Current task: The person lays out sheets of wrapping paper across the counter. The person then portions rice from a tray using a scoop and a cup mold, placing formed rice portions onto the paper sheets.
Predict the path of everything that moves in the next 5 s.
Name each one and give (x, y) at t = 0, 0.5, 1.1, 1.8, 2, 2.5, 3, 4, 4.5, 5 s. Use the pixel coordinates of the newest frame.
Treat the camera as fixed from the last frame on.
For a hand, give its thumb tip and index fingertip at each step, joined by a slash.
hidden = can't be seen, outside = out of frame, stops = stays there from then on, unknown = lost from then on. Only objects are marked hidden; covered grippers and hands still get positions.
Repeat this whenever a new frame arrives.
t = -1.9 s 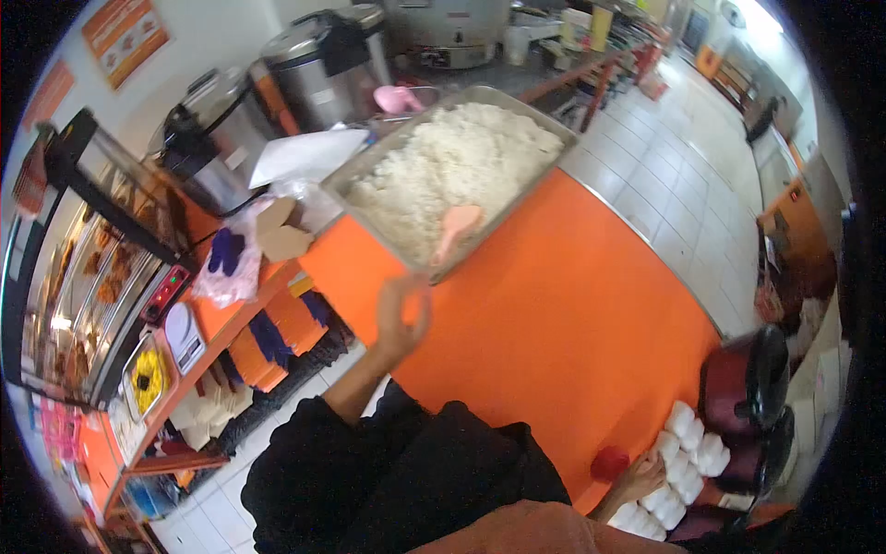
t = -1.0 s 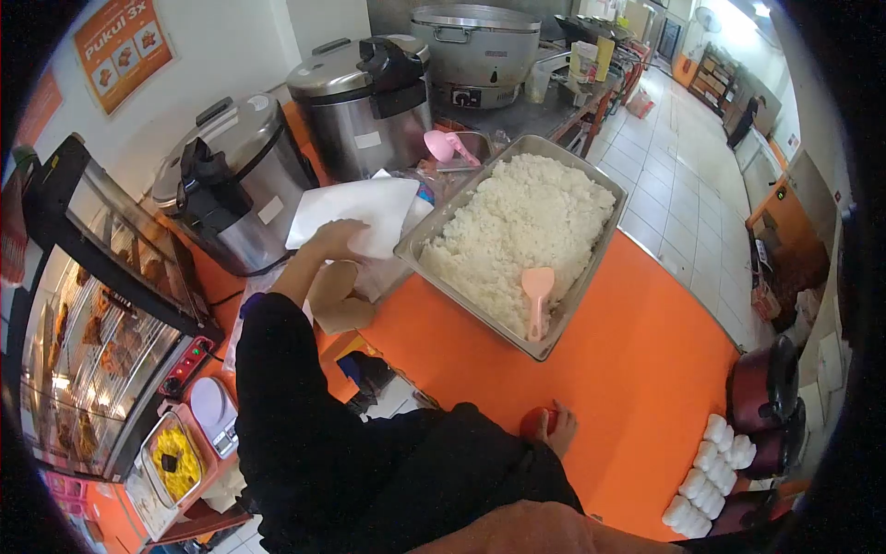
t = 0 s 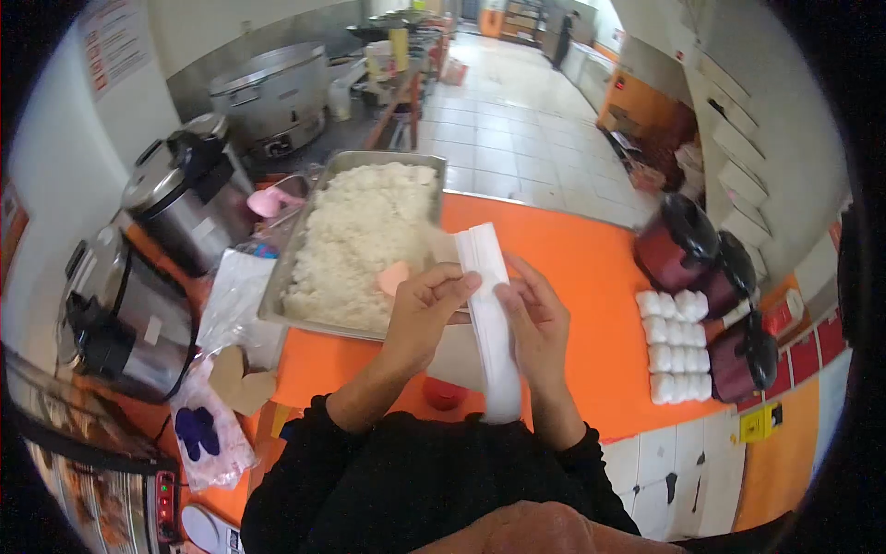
stack of white wrapping paper: (487, 312) (552, 333) (537, 325) (479, 301) (473, 310) (483, 307) (508, 301) (533, 308) (526, 306) (214, 342)
translucent white paper sheet: hidden hidden hidden (562, 321) (577, 324) (593, 270) (598, 264) stops
left hand: (473, 278)/(480, 276) (566, 301)/(569, 298) (545, 288)/(546, 283) (489, 258)/(489, 259) (480, 257)/(479, 255) (498, 249)/(496, 247) (520, 252)/(521, 256) (546, 271)/(547, 268) (531, 270)/(533, 266) (138, 380)/(141, 359)
right hand: (497, 296)/(509, 257) (581, 304)/(582, 282) (564, 297)/(561, 270) (581, 305)/(600, 291) (559, 324)/(575, 310) (583, 273)/(589, 256) (572, 253)/(572, 241) (567, 276)/(561, 256) (537, 303)/(549, 246) (254, 187)/(246, 187)

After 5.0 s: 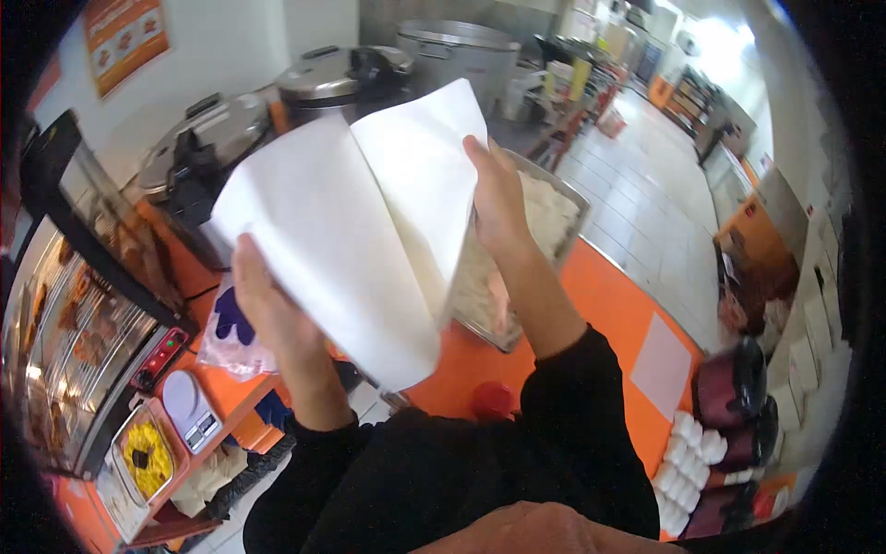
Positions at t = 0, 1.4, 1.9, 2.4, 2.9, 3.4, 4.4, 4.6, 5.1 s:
stack of white wrapping paper: (325, 249) (641, 363) (577, 343) (586, 322) (607, 318) (607, 326) (588, 275) (574, 258) (577, 285)
second stack of white wrapping paper: (422, 173) (353, 215) stops
translucent white paper sheet: hidden hidden (595, 342) (614, 338) (621, 329) (624, 328) (649, 322) stops
translucent white paper sheet: hidden hidden hidden hidden hidden hidden (599, 289) (589, 275) (593, 279)
left hand: (248, 241)/(263, 224) (639, 345)/(643, 341) (566, 275)/(568, 281) (574, 261)/(575, 274) (596, 267)/(592, 277) (607, 273)/(604, 279) (558, 236)/(559, 237) (540, 230)/(544, 226) (552, 233)/(549, 224)
right hand: (469, 140)/(452, 135) (662, 373)/(673, 336) (646, 336)/(640, 333) (646, 322)/(665, 315) (609, 317)/(626, 308) (644, 346)/(658, 343) (636, 288)/(627, 290) (619, 291)/(613, 294) (615, 294)/(625, 289)

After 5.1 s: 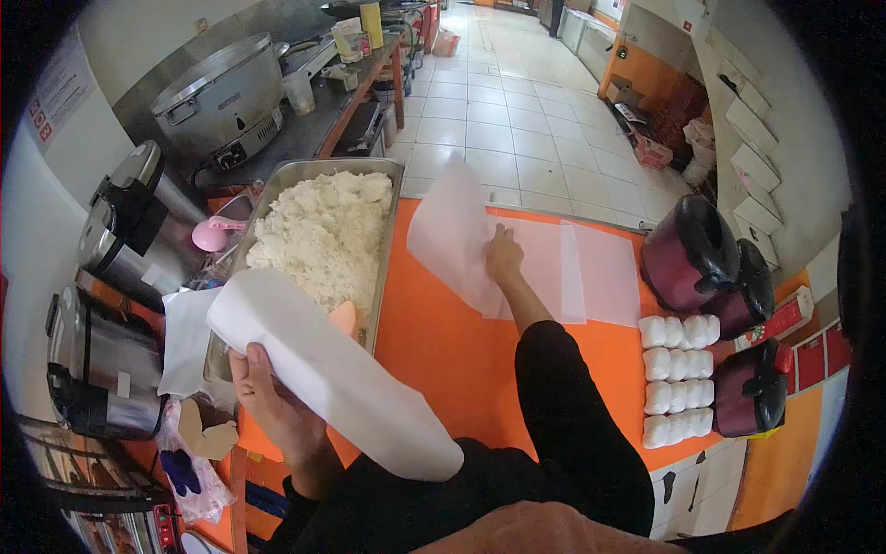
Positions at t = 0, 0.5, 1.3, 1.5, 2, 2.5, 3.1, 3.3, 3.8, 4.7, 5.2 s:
stack of white wrapping paper: (332, 374) (352, 382) (460, 366) (496, 392) (526, 404) (469, 391) (524, 419) (514, 415) (497, 416) (482, 423) (484, 437)
translucent white paper sheet: (454, 242) (442, 261) stops
left hand: (249, 348)/(251, 326) (272, 349)/(279, 331) (442, 321)/(446, 323) (487, 344)/(496, 340) (520, 376)/(526, 364) (423, 339)/(431, 345) (529, 391)/(538, 376) (517, 385)/(520, 366) (500, 379)/(497, 364) (489, 403)/(486, 384) (484, 409)/(487, 396)
right hand: (488, 245)/(498, 232) (432, 282)/(438, 255) (482, 343)/(484, 314) (517, 369)/(521, 332) (540, 410)/(541, 367) (603, 359)/(594, 363) (566, 387)/(583, 361) (552, 394)/(569, 371) (540, 397)/(566, 369) (551, 398)/(569, 375) (515, 441)/(529, 418)

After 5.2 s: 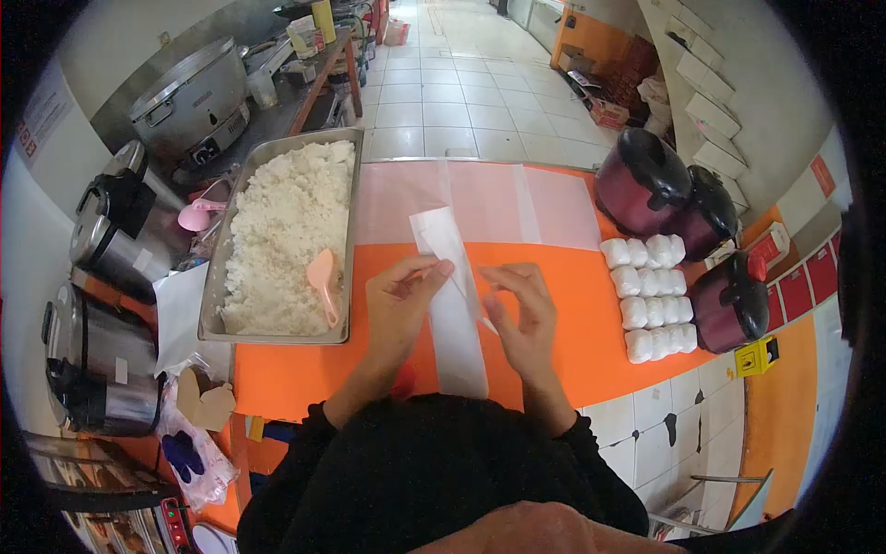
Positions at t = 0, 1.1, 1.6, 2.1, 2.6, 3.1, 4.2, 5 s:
stack of white wrapping paper: (451, 302) (470, 315) (471, 317) (469, 326) (464, 320) (479, 329) (342, 268) (455, 311)
left hand: (445, 271)/(446, 263) (467, 301)/(471, 286) (465, 310)/(470, 297) (464, 328)/(462, 316) (448, 294)/(451, 279) (470, 300)/(473, 287) (296, 259)/(294, 240) (477, 304)/(468, 276)
right hand: (480, 302)/(484, 268) (490, 299)/(490, 278) (487, 317)/(490, 293) (486, 334)/(488, 308) (489, 325)/(493, 306) (506, 307)/(507, 292) (481, 323)/(498, 307) (484, 292)/(484, 272)

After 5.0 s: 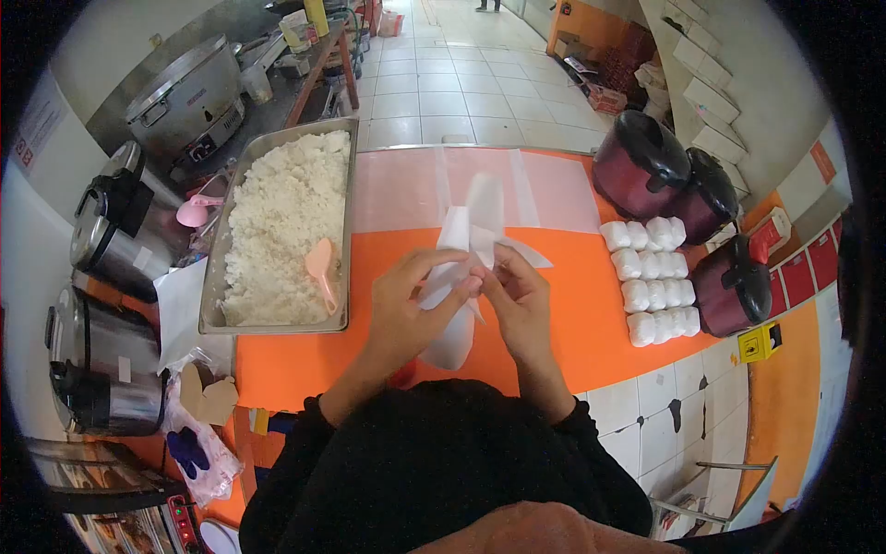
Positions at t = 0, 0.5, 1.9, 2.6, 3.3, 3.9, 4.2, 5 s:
stack of white wrapping paper: (451, 291) (458, 299) (458, 305) (457, 303) (446, 299) (452, 296) (452, 308) (447, 318)
left hand: (473, 283)/(464, 255) (458, 282)/(460, 262) (463, 294)/(463, 276) (452, 285)/(453, 258) (423, 264)/(417, 243) (433, 270)/(416, 247) (432, 266)/(418, 250) (448, 284)/(444, 264)
right hand: (480, 271)/(480, 252) (482, 279)/(476, 248) (478, 287)/(473, 257) (465, 294)/(473, 258) (455, 294)/(468, 280) (475, 283)/(496, 265) (458, 303)/(466, 290) (464, 302)/(477, 279)

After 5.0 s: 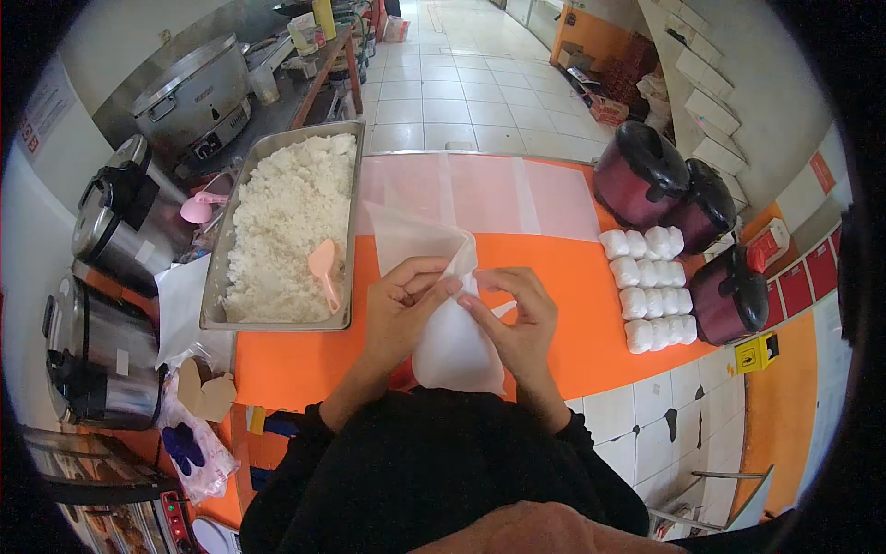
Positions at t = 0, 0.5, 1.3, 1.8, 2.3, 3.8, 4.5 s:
stack of white wrapping paper: (451, 316) (428, 297) (413, 294) (417, 297) (447, 297) (430, 279) (433, 284)
translucent white paper sheet: (487, 194) (487, 194) (487, 194) (487, 194) (487, 194) (498, 149) (503, 154)
translucent white paper sheet: hidden (521, 234) (579, 268) (579, 259) (574, 277) (581, 266) (581, 266)
left hand: (452, 283)/(449, 264) (386, 253)/(374, 238) (364, 240)/(355, 228) (373, 242)/(363, 229) (428, 242)/(420, 226) (408, 250)/(400, 238) (409, 251)/(401, 239)
right hand: (468, 300)/(481, 278) (579, 263)/(576, 260) (596, 283)/(629, 300) (612, 268)/(613, 272) (573, 291)/(599, 272) (497, 213)/(526, 199) (473, 234)/(487, 215)

